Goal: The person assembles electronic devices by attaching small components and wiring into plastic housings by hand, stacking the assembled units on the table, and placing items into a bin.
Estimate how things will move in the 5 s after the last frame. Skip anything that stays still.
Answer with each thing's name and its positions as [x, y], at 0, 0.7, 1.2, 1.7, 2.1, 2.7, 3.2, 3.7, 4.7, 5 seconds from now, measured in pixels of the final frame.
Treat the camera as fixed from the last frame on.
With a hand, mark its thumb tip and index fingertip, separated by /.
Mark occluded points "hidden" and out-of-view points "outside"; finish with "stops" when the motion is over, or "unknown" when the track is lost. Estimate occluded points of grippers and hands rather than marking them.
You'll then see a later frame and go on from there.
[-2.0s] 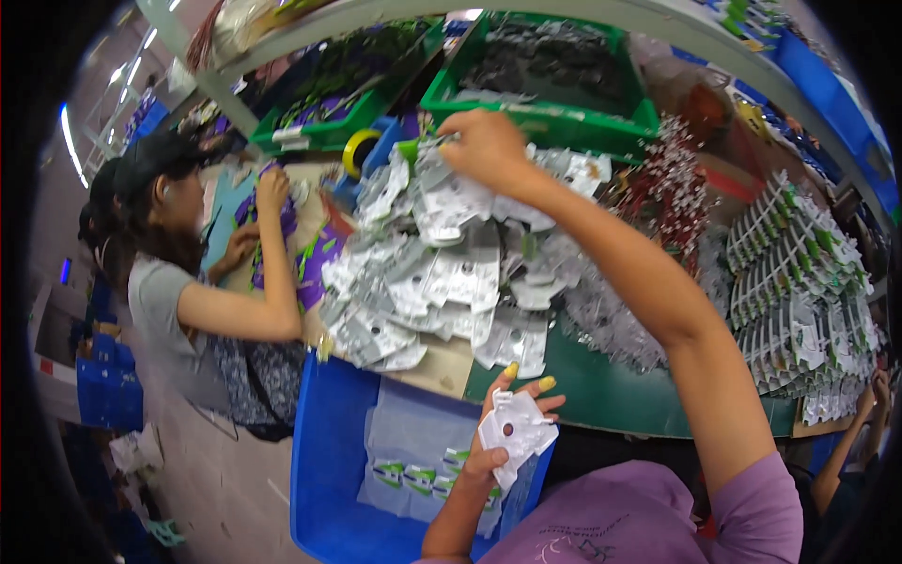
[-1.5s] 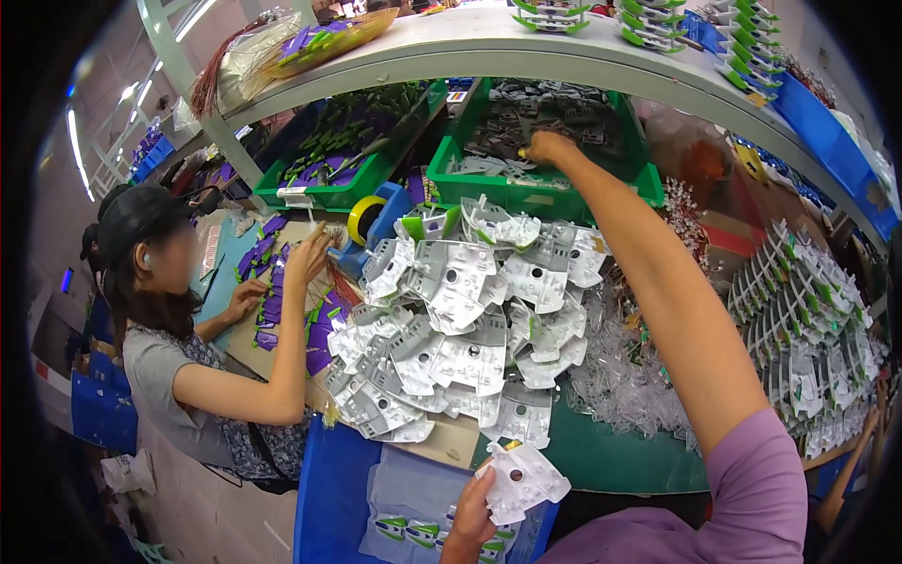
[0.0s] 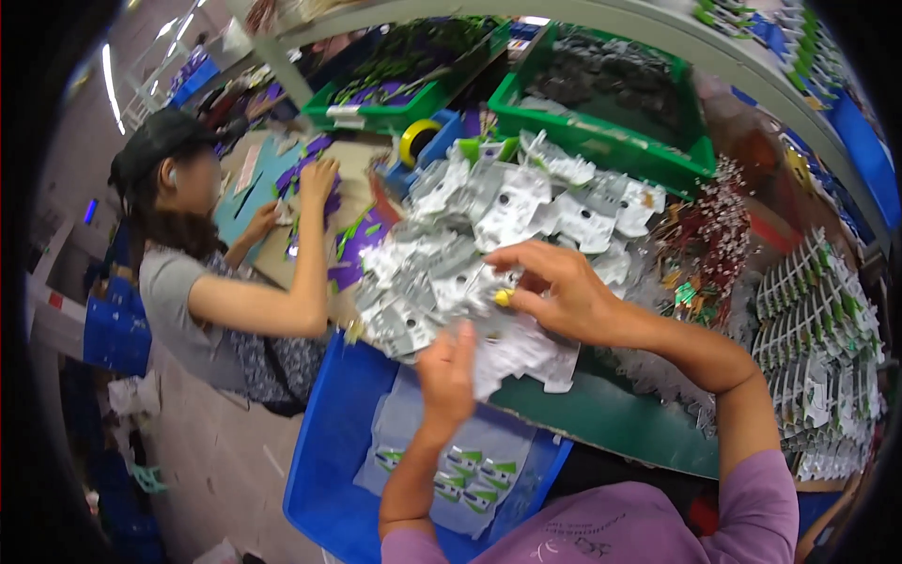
white and green plastic housing: [423, 467] [423, 467] [420, 473] [391, 459] [418, 463] [492, 440] [545, 420] [547, 388] [552, 373] [579, 362]
white and green plastic housing: [389, 458] [389, 458] [389, 458] [383, 451] [418, 458] [561, 383] [513, 289] stops
grey plastic cover piece: hidden hidden hidden hidden [547, 422] [552, 341] [521, 264] stops
grey plastic cover piece: hidden hidden hidden hidden hidden hidden hidden [599, 81] [531, 352] [557, 332]
left hand: [465, 329]/[470, 332] [346, 395]/[334, 387] [436, 464]/[401, 483] [405, 448]/[374, 460] [430, 470]/[405, 443] [464, 468]/[495, 399] [518, 408]/[543, 392] [532, 389]/[539, 361] [535, 374]/[536, 343] [544, 355]/[549, 332]
right hand: [515, 297]/[495, 262] [304, 182]/[341, 172] unknown

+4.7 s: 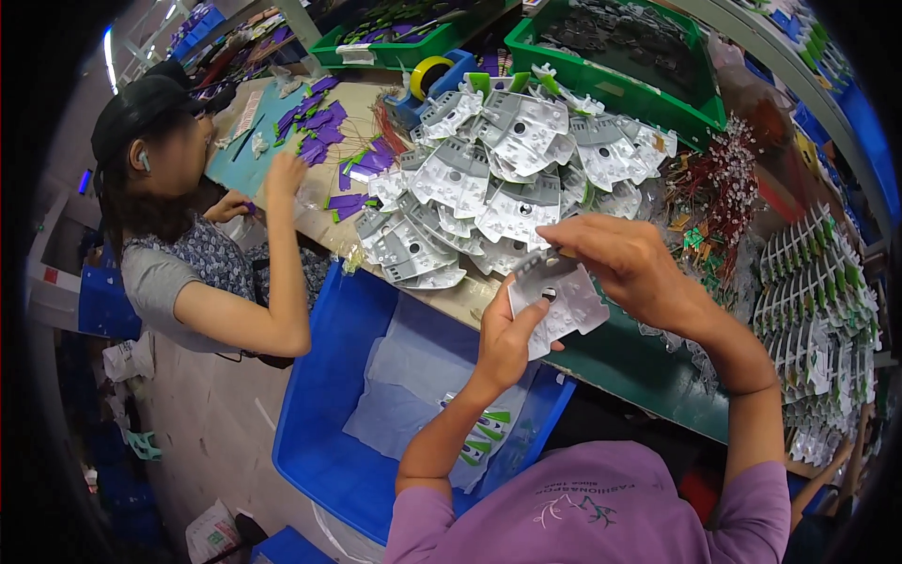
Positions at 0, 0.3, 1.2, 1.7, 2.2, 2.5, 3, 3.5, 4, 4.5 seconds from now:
white and green plastic housing: [558, 302] [588, 290] hidden hidden hidden hidden hidden hidden hidden hidden
white and green plastic housing: [495, 419] [495, 419] [495, 419] [434, 424] [483, 421] [473, 422] [536, 404] [552, 381] [542, 370] [563, 287]
white and green plastic housing: [471, 418] [471, 418] [471, 418] [471, 418] [497, 420] [487, 403] [625, 340] [609, 294] stops
grey plastic cover piece: [543, 266] [565, 256] hidden hidden hidden hidden hidden hidden hidden hidden
grey plastic cover piece: hidden hidden hidden hidden hidden [547, 384] [629, 312] [609, 269] stops
left hand: [542, 299]/[543, 270] [553, 278]/[555, 260] [452, 441]/[450, 442] [447, 407]/[416, 428] [502, 416]/[466, 431] [495, 433]/[476, 388] [530, 411]/[541, 356] [543, 397]/[558, 336] [527, 375]/[545, 341] [554, 287]/[554, 262]
right hand: [580, 268]/[549, 231] [589, 237]/[564, 207] [381, 177]/[397, 170] unknown

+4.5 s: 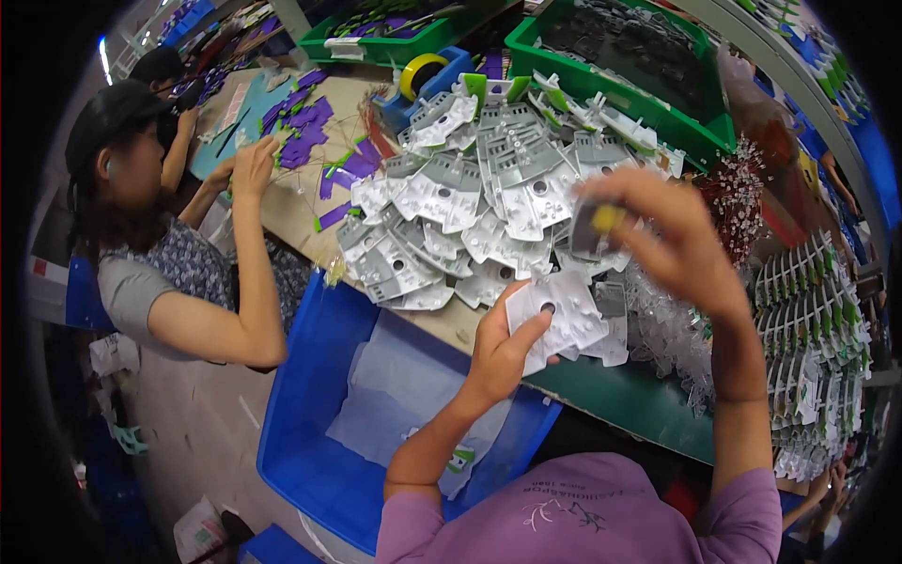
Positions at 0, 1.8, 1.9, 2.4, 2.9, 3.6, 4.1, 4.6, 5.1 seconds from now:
white and green plastic housing: hidden [427, 443] [429, 438] [448, 453] [488, 458] [547, 375] [552, 386] [574, 394] [607, 417]
white and green plastic housing: [459, 458] [459, 458] [459, 458] [445, 452] [503, 454] [622, 255] [614, 290] stops
grey plastic cover piece: hidden hidden hidden hidden [518, 420] [618, 223] [607, 262] stops
grey plastic cover piece: hidden hidden hidden hidden hidden hidden hidden [675, 262] [623, 401]
left hand: [547, 316]/[548, 286] [430, 441]/[403, 458] [432, 427]/[407, 449] [464, 447]/[432, 456] [488, 479]/[503, 391] [556, 396]/[567, 324] [567, 398]/[569, 331] [566, 387]/[570, 359] [608, 418]/[609, 402]

